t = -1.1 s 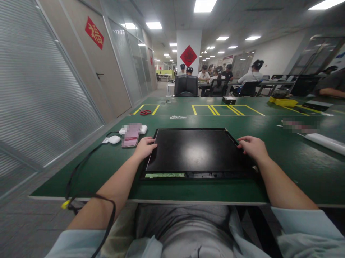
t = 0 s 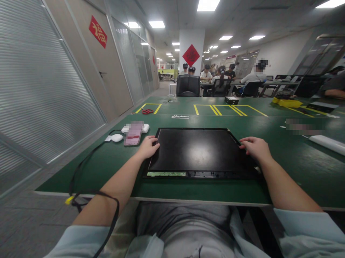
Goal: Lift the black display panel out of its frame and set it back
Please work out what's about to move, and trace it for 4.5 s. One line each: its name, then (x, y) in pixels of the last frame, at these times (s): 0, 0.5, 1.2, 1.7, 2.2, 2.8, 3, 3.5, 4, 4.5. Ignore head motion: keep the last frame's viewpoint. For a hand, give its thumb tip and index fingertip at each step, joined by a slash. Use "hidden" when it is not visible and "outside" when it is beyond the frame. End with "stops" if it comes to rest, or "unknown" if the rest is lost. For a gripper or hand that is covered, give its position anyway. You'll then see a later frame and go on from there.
left hand: (159, 145)/(159, 142) (159, 146)/(160, 139) (156, 143)/(155, 139) (154, 144)/(157, 143) (156, 138)/(156, 133) (157, 136)/(156, 132) (159, 138)/(154, 132) (160, 135)/(159, 132) (161, 138)/(159, 135) (156, 136)/(157, 133)

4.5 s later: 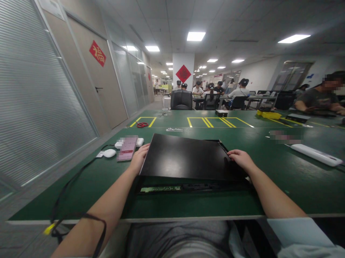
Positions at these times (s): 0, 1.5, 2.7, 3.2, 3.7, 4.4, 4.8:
black display panel: (189, 156) (191, 150) hidden (251, 140) (247, 141) (245, 141) (242, 142)
left hand: (151, 150)/(152, 147) (143, 147)/(147, 143) (156, 156)/(157, 152) (156, 158)/(158, 154) stops
right hand: (230, 157)/(227, 155) (233, 146)/(229, 144) unknown

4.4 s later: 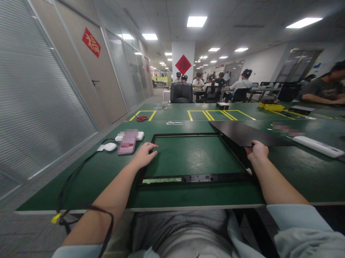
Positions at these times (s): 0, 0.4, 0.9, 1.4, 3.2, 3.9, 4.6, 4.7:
black display panel: (247, 133) (243, 134) (243, 133) (242, 134) (212, 136) (202, 138) (199, 140) (199, 140)
right hand: (251, 141)/(257, 140) (245, 144)/(247, 142) (244, 144)/(244, 141) (244, 144)/(244, 140) (233, 144)/(233, 141) (230, 146)/(230, 142) stops

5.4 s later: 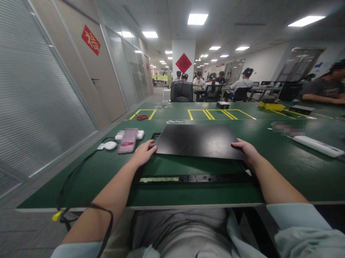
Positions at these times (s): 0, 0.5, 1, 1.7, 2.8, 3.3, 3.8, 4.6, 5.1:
black display panel: (198, 140) (197, 143) (196, 144) (187, 141) (187, 149) (187, 148) (186, 141) (187, 147) (189, 149)
left hand: (156, 147)/(156, 141) (155, 146)/(155, 142) (150, 141)/(152, 140) (134, 135)/(133, 132) (139, 137)/(137, 129) unknown

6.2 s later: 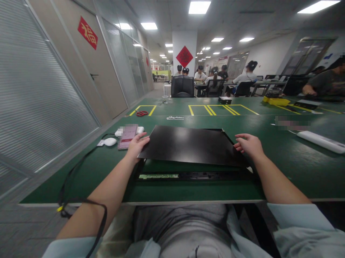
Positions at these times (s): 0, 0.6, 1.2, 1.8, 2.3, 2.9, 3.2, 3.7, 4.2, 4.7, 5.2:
right hand: (237, 141)/(234, 137) (236, 142)/(233, 138) (240, 139)/(236, 137) (236, 145)/(233, 142) (230, 147)/(226, 142) stops

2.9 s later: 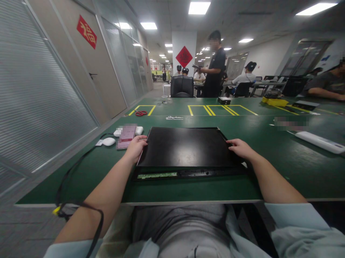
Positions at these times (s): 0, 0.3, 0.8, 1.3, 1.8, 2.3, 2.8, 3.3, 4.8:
left hand: (148, 145)/(147, 138) (148, 145)/(147, 139) (151, 145)/(147, 139) (149, 139)/(146, 130) (149, 139)/(145, 128) (151, 143)/(148, 133) (151, 146)/(148, 141) (148, 146)/(147, 142) (152, 148)/(150, 142)

